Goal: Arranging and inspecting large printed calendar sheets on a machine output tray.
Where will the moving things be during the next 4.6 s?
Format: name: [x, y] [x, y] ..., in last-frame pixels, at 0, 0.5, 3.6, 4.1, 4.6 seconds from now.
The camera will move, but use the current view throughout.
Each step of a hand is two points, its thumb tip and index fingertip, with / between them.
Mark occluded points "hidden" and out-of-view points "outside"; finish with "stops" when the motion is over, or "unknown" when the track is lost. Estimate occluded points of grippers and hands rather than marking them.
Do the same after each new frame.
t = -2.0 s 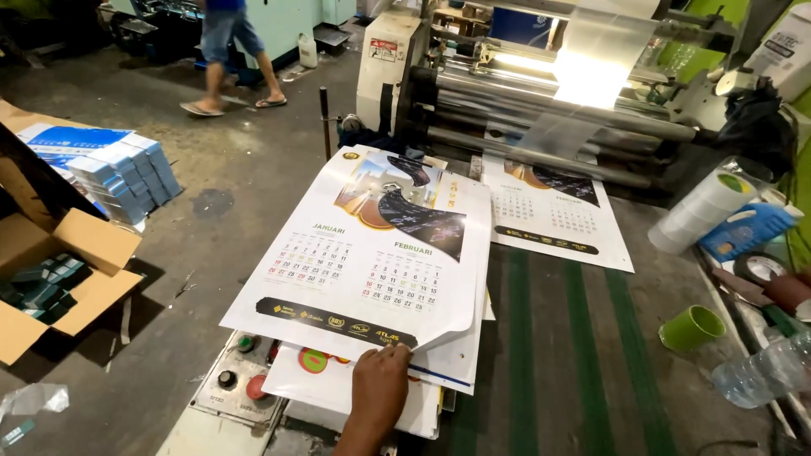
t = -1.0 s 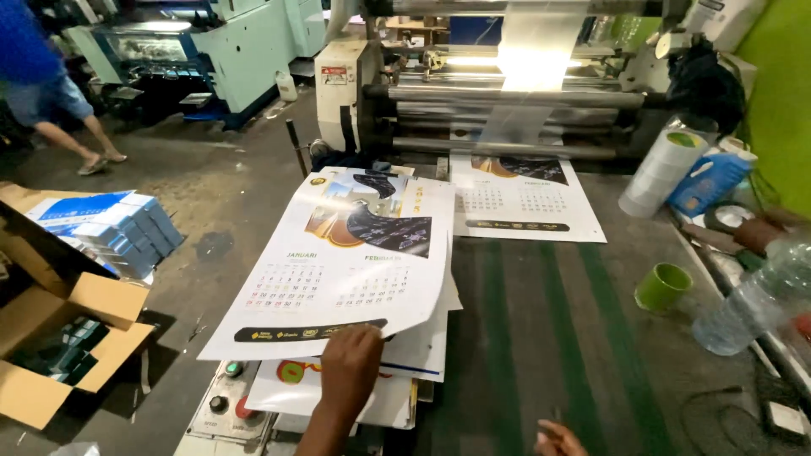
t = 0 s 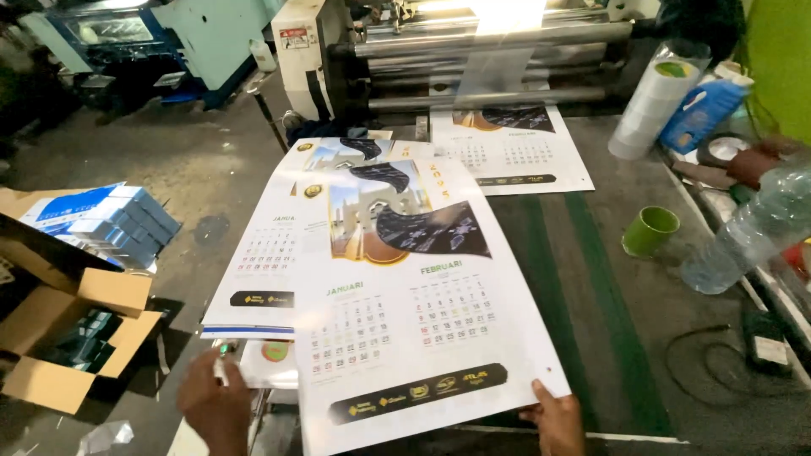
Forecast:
printed January–February calendar sheet: [405, 281] [488, 292] [529, 309] [521, 356] [529, 351]
left hand: [234, 362]/[219, 353] [239, 339]/[218, 329] unknown
right hand: [534, 382]/[532, 377] [617, 415]/[617, 398] [621, 339]/[666, 327] outside outside

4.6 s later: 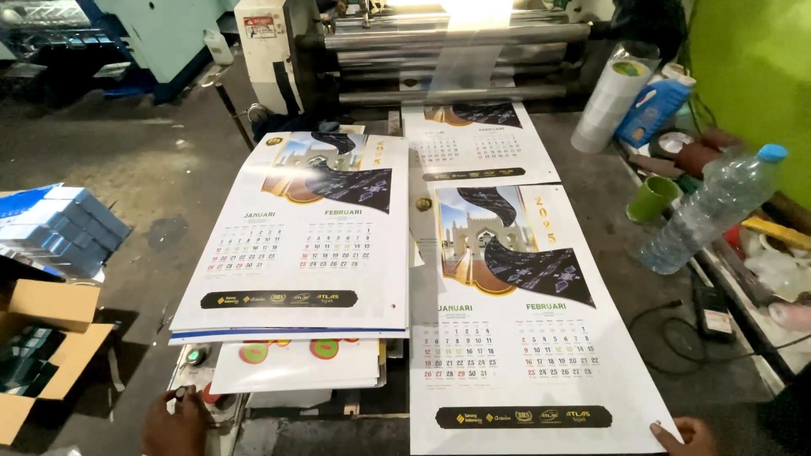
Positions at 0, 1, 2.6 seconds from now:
right hand: [655, 420]/[670, 426] [668, 392]/[674, 387] unknown

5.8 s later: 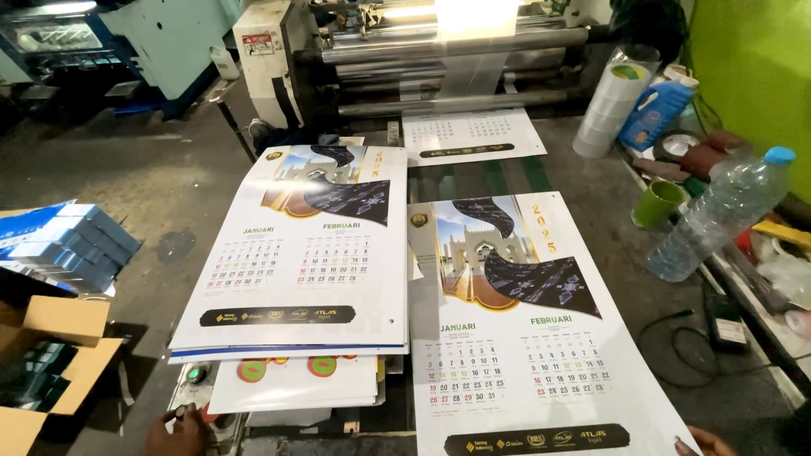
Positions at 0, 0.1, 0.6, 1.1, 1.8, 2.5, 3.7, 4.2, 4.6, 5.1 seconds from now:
printed January–February calendar sheet: [509, 312] [510, 311] [509, 309] [509, 306] [511, 300] [495, 253] [493, 202] stops
right hand: [676, 431]/[676, 422] [675, 431]/[675, 423] [724, 420]/[718, 410] [742, 426]/[733, 415] [687, 428]/[682, 418] [615, 361]/[614, 357] [616, 375]/[617, 376] stops

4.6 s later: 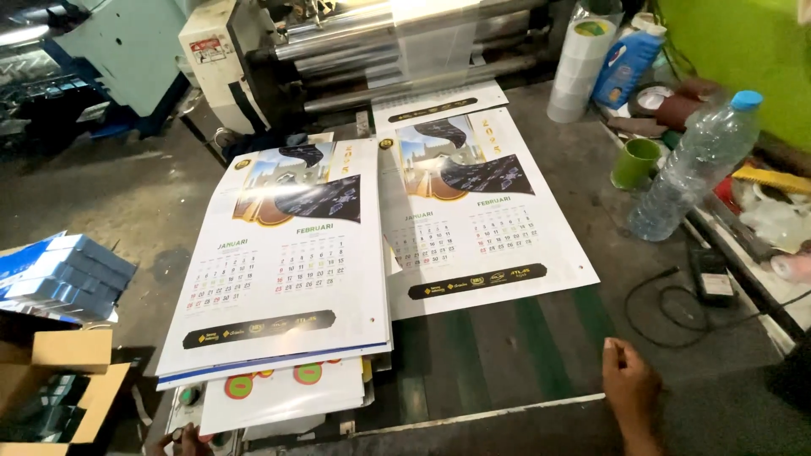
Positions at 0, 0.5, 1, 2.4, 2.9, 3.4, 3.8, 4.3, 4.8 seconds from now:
right hand: [608, 342]/[610, 345] [611, 343]/[613, 346] [610, 340]/[613, 344] [608, 339]/[614, 343] [608, 338]/[613, 343] [608, 338]/[613, 343] [607, 338]/[612, 342] [609, 338]/[614, 344] [622, 337]/[630, 340]

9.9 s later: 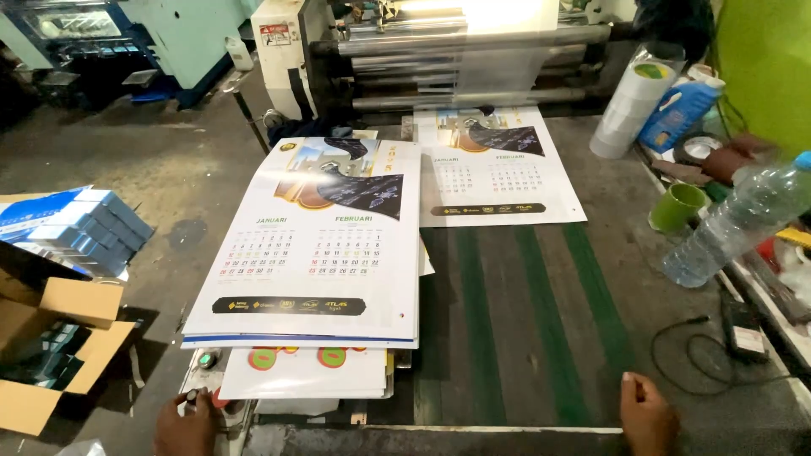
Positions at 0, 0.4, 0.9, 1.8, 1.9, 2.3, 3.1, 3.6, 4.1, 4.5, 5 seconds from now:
printed January–February calendar sheet: [317, 225] [317, 225] [316, 223] [328, 228] [331, 230] [358, 247] [476, 270] [532, 298] [531, 305] [539, 304] [522, 292]
right hand: [625, 376]/[632, 381] [528, 333]/[530, 339] [407, 322]/[419, 323] [432, 305]/[428, 301] [445, 299]/[438, 299] [521, 305]/[498, 304] [611, 375]/[616, 366] [673, 435]/[689, 409] [677, 441]/[687, 424] [685, 434]/[687, 416] [648, 430]/[655, 419]

